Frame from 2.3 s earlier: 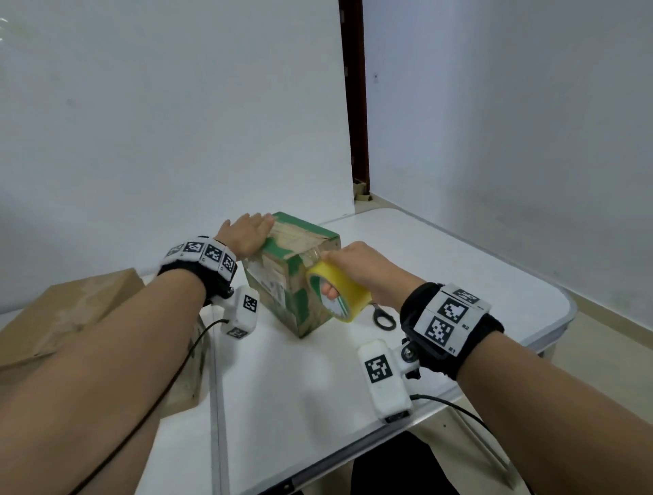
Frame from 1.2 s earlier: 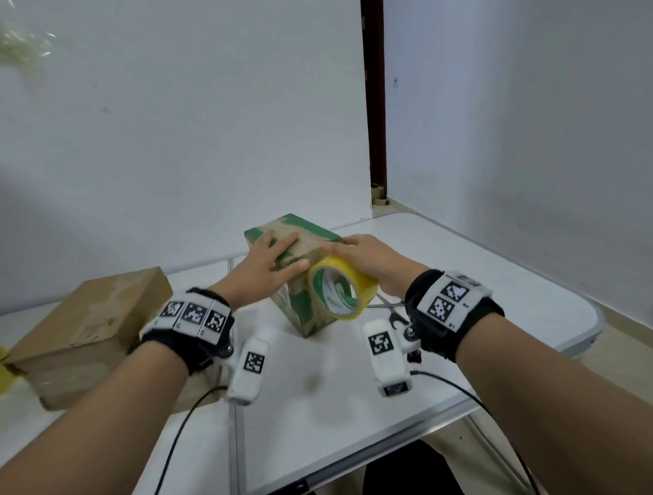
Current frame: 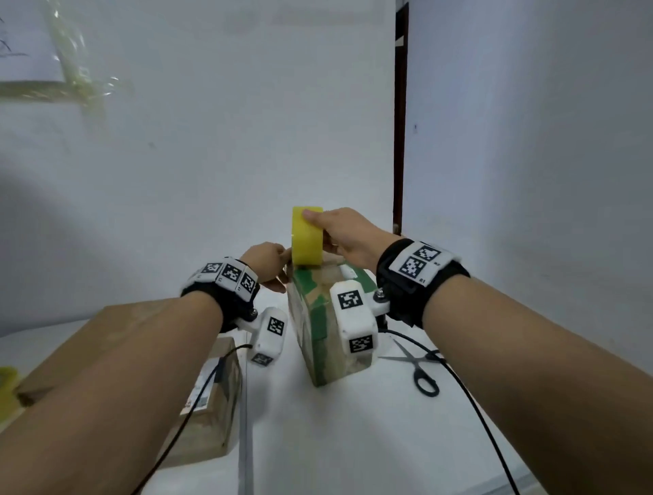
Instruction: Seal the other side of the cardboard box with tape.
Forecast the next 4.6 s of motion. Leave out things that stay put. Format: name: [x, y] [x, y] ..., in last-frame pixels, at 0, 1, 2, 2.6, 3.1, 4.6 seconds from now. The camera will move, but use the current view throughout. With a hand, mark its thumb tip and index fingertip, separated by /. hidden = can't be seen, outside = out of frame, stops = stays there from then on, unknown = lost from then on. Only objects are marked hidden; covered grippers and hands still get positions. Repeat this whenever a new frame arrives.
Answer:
green and brown cardboard box: [326, 318] [335, 326] [346, 322] [342, 323] [342, 318] [328, 315]
yellow tape roll: [307, 236] [321, 236] [361, 267] [370, 305] [370, 323] [371, 312]
left hand: [290, 257]/[288, 269] [339, 286]/[326, 283] [339, 302]/[326, 279] [339, 295]/[311, 286] [345, 300]/[319, 276] [339, 290]/[331, 262]
right hand: [305, 216]/[308, 228] [321, 210]/[319, 223] [353, 228]/[352, 246] [358, 268]/[362, 279] [365, 285]/[358, 299] [356, 265]/[356, 278]

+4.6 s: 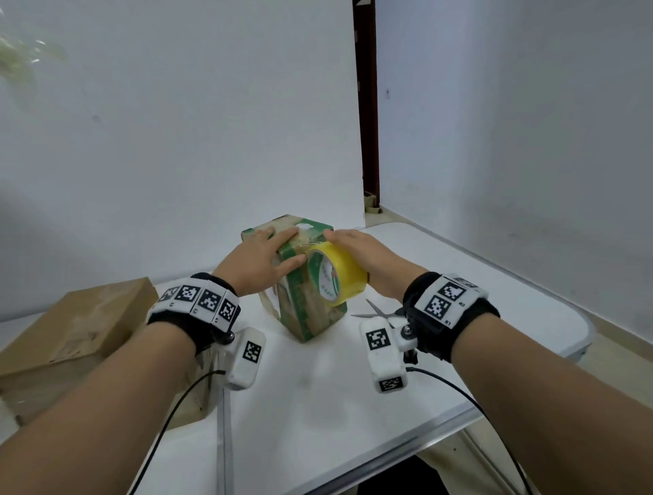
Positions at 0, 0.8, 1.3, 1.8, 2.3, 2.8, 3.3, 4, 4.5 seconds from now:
green and brown cardboard box: [296, 280] [329, 331] [332, 339] [318, 313] [322, 306] [326, 302] [326, 295] [324, 285] [326, 283]
yellow tape roll: [336, 272] [299, 231] [299, 230] [305, 221] [307, 220] [299, 209] [324, 222] [357, 279] [361, 301]
left hand: [304, 254]/[296, 228] [257, 262]/[273, 262] [342, 324]/[329, 303] [321, 296]/[310, 268] [323, 298]/[316, 260] [323, 295]/[318, 263] [329, 283]/[313, 263] [331, 274]/[302, 265] [333, 275]/[301, 258]
right hand: [317, 228]/[320, 242] [281, 199]/[281, 203] [279, 196]/[284, 208] [298, 196]/[304, 204] [297, 195]/[300, 207] [297, 187]/[293, 194] [318, 189]/[304, 204] [354, 246]/[338, 261] [356, 269]/[344, 284]

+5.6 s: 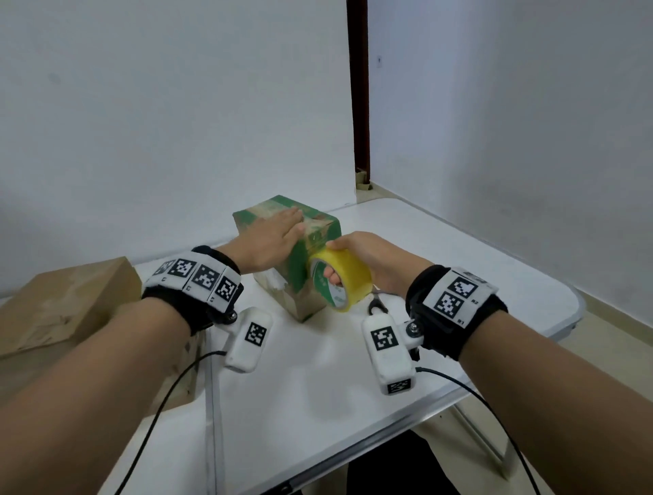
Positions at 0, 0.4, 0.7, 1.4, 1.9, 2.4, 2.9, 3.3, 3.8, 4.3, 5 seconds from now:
green and brown cardboard box: [289, 257] [255, 257] [256, 255] [263, 254] [257, 247] [254, 245] [256, 246] [282, 239] [276, 241] stops
yellow tape roll: [340, 278] [301, 271] [302, 267] [330, 326] [314, 307] [300, 297] [300, 297] [300, 297] [300, 297] [280, 298] [281, 301]
black-handled scissors: [377, 301] [377, 301] [377, 301] hidden hidden [370, 294] [380, 293] [303, 186] [275, 209] [269, 220] [266, 221]
left hand: [302, 226]/[298, 212] [278, 224]/[281, 212] [281, 223]/[283, 211] [287, 232]/[282, 211] [291, 267]/[277, 215] [293, 269]/[275, 214] [296, 269]/[278, 216] [283, 260]/[294, 212] [225, 217]/[226, 225] [272, 272]/[265, 265] [285, 274]/[274, 283]
right hand: [330, 245]/[324, 260] [288, 236]/[282, 261] [308, 248]/[295, 262] [316, 287]/[323, 310] [295, 283]/[296, 293] [370, 302]/[382, 292] [388, 294]/[396, 291] [312, 208]/[306, 189] [287, 231]/[282, 208] [283, 244]/[279, 216] [283, 247]/[278, 214]

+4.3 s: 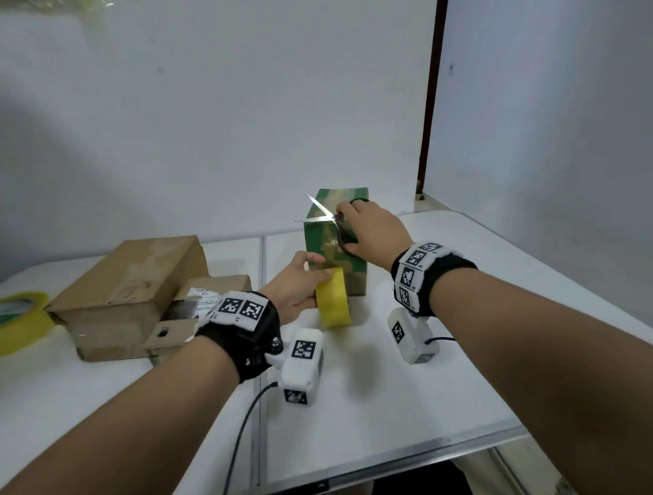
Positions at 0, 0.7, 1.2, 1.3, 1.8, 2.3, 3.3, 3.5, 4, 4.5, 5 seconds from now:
yellow tape roll: [332, 297] [332, 300] [326, 308] [327, 310] [332, 330] [339, 338] [341, 339] [341, 339] [339, 339] [340, 339] [313, 338]
black-handled scissors: [335, 218] [331, 220] [332, 220] [332, 219] [332, 214] [349, 180] [391, 268] [390, 272] [388, 274] [382, 280] [392, 289]
left hand: [331, 270]/[324, 262] [343, 274]/[329, 281] [334, 275]/[322, 286] [334, 278]/[325, 288] [338, 292]/[332, 295] [341, 300]/[338, 286] [341, 300]/[343, 290] [340, 301]/[342, 292] [340, 301]/[341, 293] [340, 301]/[341, 292] [326, 299]/[326, 287]
right hand: [343, 243]/[343, 216] [343, 247]/[342, 214] [341, 245]/[340, 212] [341, 246]/[339, 213] [343, 237]/[343, 209] [340, 192]/[345, 182] [371, 273]/[372, 282] [371, 286]/[379, 283] [370, 290]/[374, 284] [366, 288]/[370, 289] [371, 297]/[375, 297]

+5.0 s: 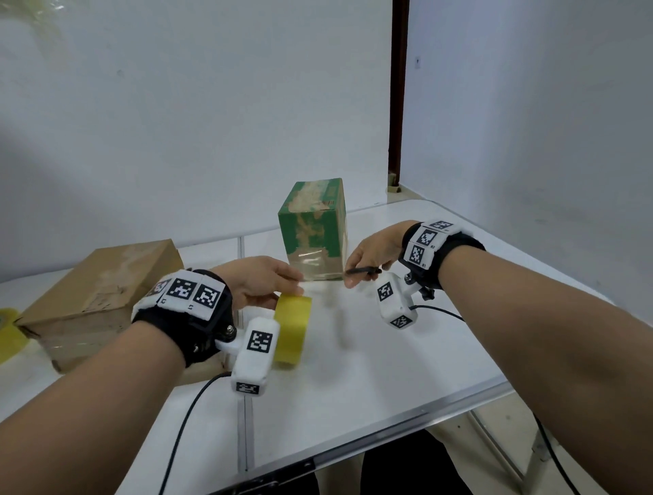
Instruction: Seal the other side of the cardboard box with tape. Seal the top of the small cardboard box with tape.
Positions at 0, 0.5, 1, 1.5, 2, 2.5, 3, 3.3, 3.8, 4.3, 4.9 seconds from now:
yellow tape roll: [291, 328] [261, 276] [265, 281] [243, 283] stops
black-handled scissors: [356, 272] [382, 282] stops
small brown cardboard box: [204, 365] [204, 365] [204, 365] [204, 365] [204, 365] [204, 365] [204, 365] [204, 365] [197, 330] [278, 325] [321, 306]
left hand: [302, 289]/[303, 279] [253, 248]/[250, 247] [273, 262]/[261, 257] [266, 203]/[284, 186] [281, 215]/[321, 201] [286, 216]/[321, 201] [294, 223]/[332, 200] [255, 231]/[279, 199] [179, 294]/[206, 278] [240, 305]/[266, 282] [296, 301]/[300, 291]
right hand: [346, 285]/[350, 284] [399, 291]/[401, 282] [380, 252]/[375, 260] [344, 228]/[333, 229] [327, 270]/[311, 260] [313, 265]/[298, 264] [351, 242]/[343, 247] [328, 246]/[318, 251] [260, 272]/[249, 277] [284, 287]/[274, 273] [316, 266]/[319, 252]

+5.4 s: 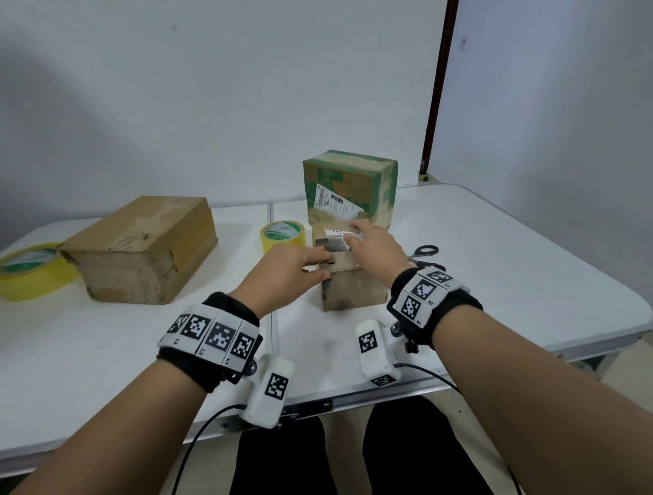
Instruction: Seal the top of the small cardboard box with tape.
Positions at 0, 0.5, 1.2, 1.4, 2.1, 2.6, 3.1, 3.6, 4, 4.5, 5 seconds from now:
yellow tape roll: [283, 237] [283, 237] [283, 237] [283, 237] [283, 237] [289, 240] [298, 169] [342, 165] [341, 159] [346, 162] [395, 188]
left hand: [329, 272]/[334, 257] [326, 261]/[340, 250] [325, 264]/[335, 257] [318, 264]/[332, 259] [317, 257]/[338, 259] [290, 255]/[295, 234] [293, 201]/[291, 190] [331, 202]/[328, 192] [338, 147]/[338, 155] [305, 135]/[321, 153] [357, 275]/[361, 235]
right hand: [348, 233]/[351, 221] [347, 234]/[351, 223] [348, 233]/[351, 221] [349, 233]/[352, 221] [348, 233]/[351, 221] [354, 204]/[358, 204] [351, 158]/[344, 167] [365, 139]/[351, 139] [352, 142]/[358, 136] [341, 175]/[334, 163] [394, 165]/[383, 163]

